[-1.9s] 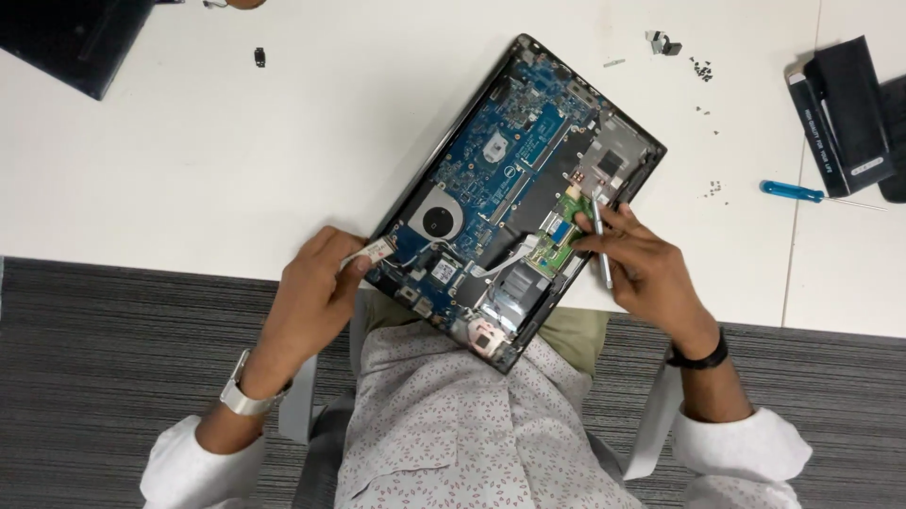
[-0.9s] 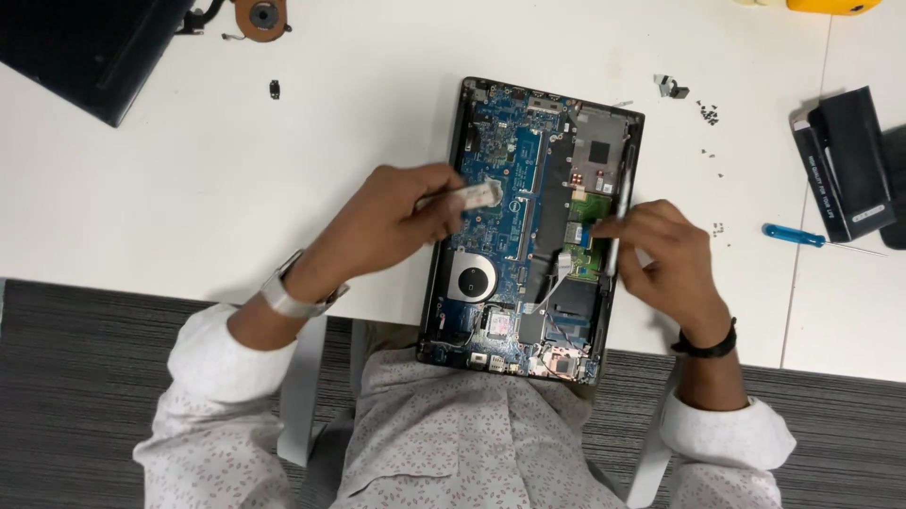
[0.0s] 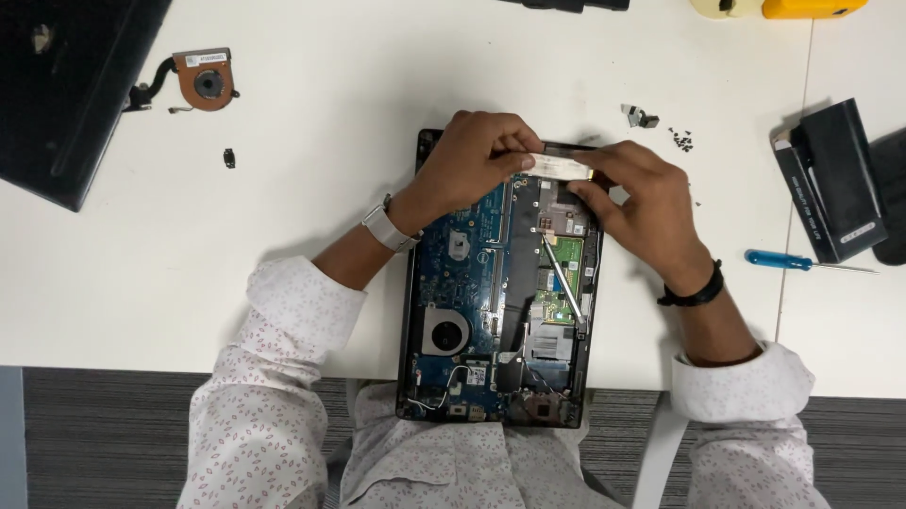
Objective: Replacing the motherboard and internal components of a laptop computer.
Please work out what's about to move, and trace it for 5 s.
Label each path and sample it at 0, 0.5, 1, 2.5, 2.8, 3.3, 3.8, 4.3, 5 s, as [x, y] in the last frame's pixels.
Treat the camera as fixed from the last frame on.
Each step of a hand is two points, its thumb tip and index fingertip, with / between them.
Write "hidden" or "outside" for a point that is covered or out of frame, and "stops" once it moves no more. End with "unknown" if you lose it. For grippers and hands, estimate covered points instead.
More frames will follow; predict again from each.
M.2 SSD with white label: [558, 167] [569, 175] [581, 158] [557, 174] stops
left hand: [535, 163]/[537, 154] [553, 146]/[558, 127] [546, 185]/[545, 159] [522, 146]/[510, 146] [527, 149]/[509, 149] stops
right hand: [572, 189]/[577, 160] [568, 171]/[571, 156] [587, 156]/[602, 140] [556, 191]/[562, 162] [557, 189]/[560, 163] [558, 188]/[560, 165] [554, 188]/[557, 165] [556, 192]/[559, 157] [597, 171]/[599, 162]

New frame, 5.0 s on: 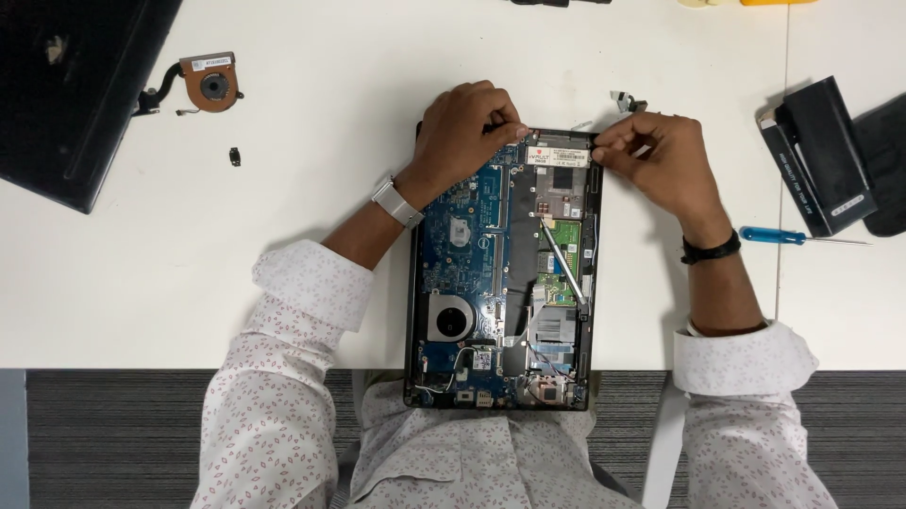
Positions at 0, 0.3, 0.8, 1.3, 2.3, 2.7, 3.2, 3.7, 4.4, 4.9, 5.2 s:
M.2 SSD with white label: [558, 157] [558, 157] [553, 157] [535, 159] [522, 155] stops
blue-handled screwdriver: [794, 238] [794, 238] [794, 238] [794, 238] [794, 238] [794, 238] [768, 213] outside [841, 198] [835, 195] [868, 185]
left hand: [527, 131]/[508, 131] [527, 131]/[508, 131] [547, 169]/[545, 148] [533, 177]/[530, 156] [523, 171]/[517, 155] stops
right hand: [598, 151]/[599, 142] [598, 150]/[600, 140] [599, 156]/[600, 139] [584, 167]/[590, 151] [864, 87]/[844, 93] [800, 221]/[795, 207] [739, 217]/[749, 213] [864, 190]/[876, 173] [831, 193]/[824, 182] [836, 188]/[830, 179] [875, 177]/[869, 167]

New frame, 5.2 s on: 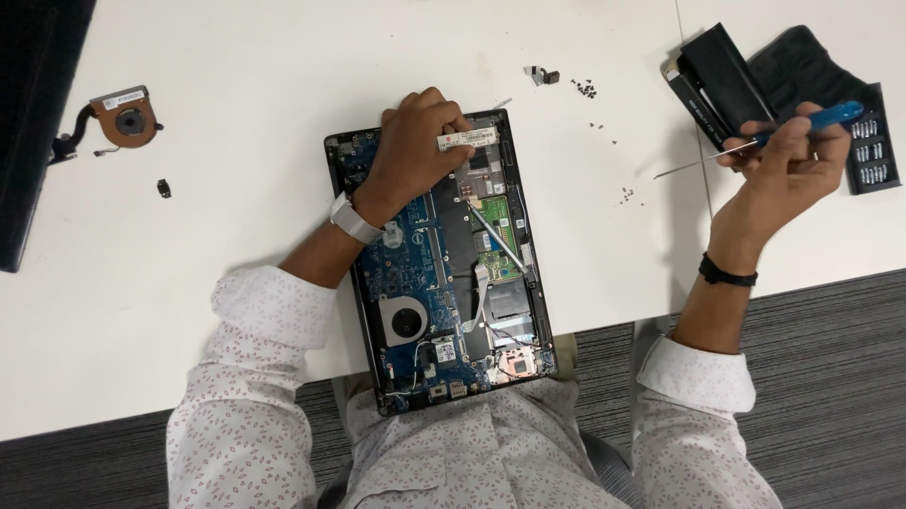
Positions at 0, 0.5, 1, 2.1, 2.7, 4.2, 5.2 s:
silver precision screwdriver: [497, 238] [497, 238] [497, 238] [494, 238] [611, 210] [717, 164] [547, 104]
blue-handled screwdriver: [781, 133] [750, 140] [778, 149] [702, 179] stops
right hand: [797, 125]/[792, 116] [775, 119]/[759, 133] [812, 129]/[798, 139] [504, 272]/[522, 250] [626, 201]/[632, 197] [739, 160]/[742, 161] [567, 85]/[571, 93]

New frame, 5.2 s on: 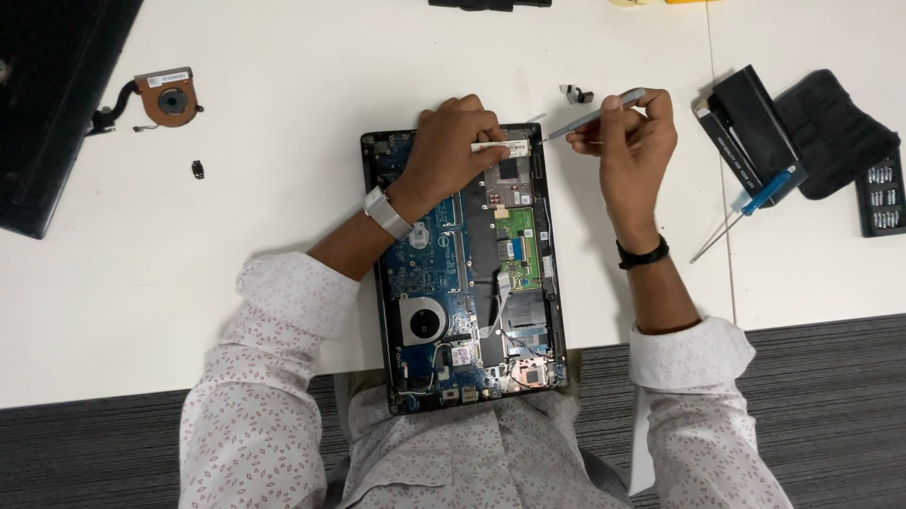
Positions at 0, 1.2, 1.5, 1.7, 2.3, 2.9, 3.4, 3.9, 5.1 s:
silver precision screwdriver: [595, 115] [581, 121] [583, 120] [582, 123] [578, 124] [575, 126] stops
left hand: [506, 156]/[494, 151] [508, 155]/[495, 152] [507, 155]/[495, 151] [506, 155]/[496, 150] [527, 150]/[515, 146] [521, 147]/[515, 143] [522, 149]/[513, 146] [521, 151]/[513, 145] [519, 158]/[515, 151]
right hand: [612, 98]/[614, 107] [594, 106]/[599, 110] [599, 105]/[603, 111] [594, 109]/[601, 114] [596, 116]/[601, 114] [590, 118]/[596, 115] stops

